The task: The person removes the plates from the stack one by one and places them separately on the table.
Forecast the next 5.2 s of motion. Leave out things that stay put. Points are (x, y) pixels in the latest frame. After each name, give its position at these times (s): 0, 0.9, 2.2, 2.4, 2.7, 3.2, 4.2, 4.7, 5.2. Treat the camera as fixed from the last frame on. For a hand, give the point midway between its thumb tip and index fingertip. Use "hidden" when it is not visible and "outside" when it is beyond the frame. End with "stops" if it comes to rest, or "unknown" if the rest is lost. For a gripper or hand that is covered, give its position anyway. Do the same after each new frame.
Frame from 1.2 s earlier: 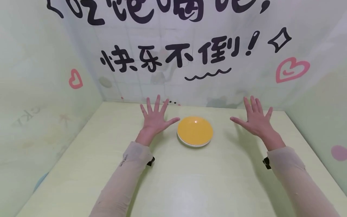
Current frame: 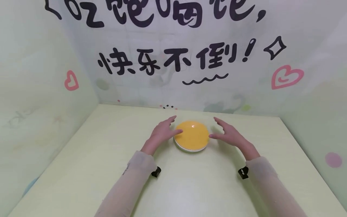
yellow plate: (191, 135) (192, 134) (177, 128) (170, 121) (161, 115) (161, 117) (158, 115) stops
left hand: (175, 122) (173, 130) (157, 124) (150, 120) (143, 117) (143, 119) (149, 120) (171, 130) (171, 131)
right hand: (207, 126) (199, 132) (198, 136) stops

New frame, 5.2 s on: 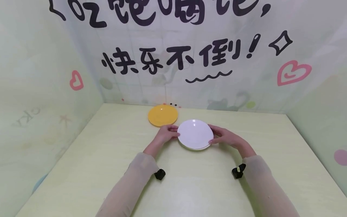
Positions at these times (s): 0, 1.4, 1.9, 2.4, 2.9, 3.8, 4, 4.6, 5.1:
white plate: (195, 134) (183, 124) (172, 118) (159, 113) (146, 109) (134, 110) stops
left hand: (175, 131) (163, 121) (152, 118) (140, 116) (129, 115) (120, 117) (120, 118) (119, 119) (116, 121)

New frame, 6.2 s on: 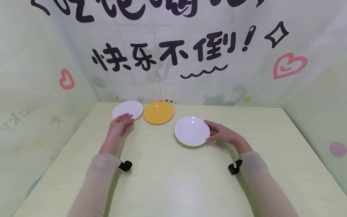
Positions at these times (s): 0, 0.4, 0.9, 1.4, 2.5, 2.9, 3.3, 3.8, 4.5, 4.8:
white plate: (192, 131) (192, 131) (192, 131) (192, 131) (191, 130) (186, 129) (180, 126) (158, 118) (110, 117) (98, 123)
left hand: (126, 116) (134, 119) (145, 120) (157, 122) (171, 127) (167, 123) (160, 121) (136, 117) (92, 124) (81, 130)

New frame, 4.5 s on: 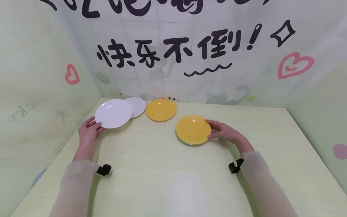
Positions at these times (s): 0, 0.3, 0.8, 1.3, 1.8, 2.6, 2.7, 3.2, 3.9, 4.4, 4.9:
white plate: (113, 113) (102, 118) (96, 122) stops
left hand: (95, 119) (85, 125) (80, 129) (77, 130) (73, 128) (89, 122) (91, 122) (106, 120) (143, 121) (169, 127) (174, 129)

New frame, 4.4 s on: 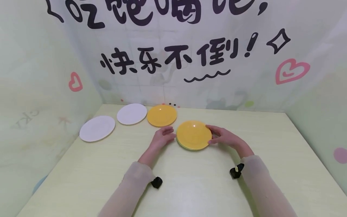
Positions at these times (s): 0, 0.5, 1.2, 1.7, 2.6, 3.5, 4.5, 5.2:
yellow plate: (194, 134) (194, 135) (189, 133) (173, 130) (136, 135) (133, 136) stops
left hand: (170, 131) (174, 133) (169, 129) (153, 127) (117, 133) (114, 129) (161, 125) (173, 132)

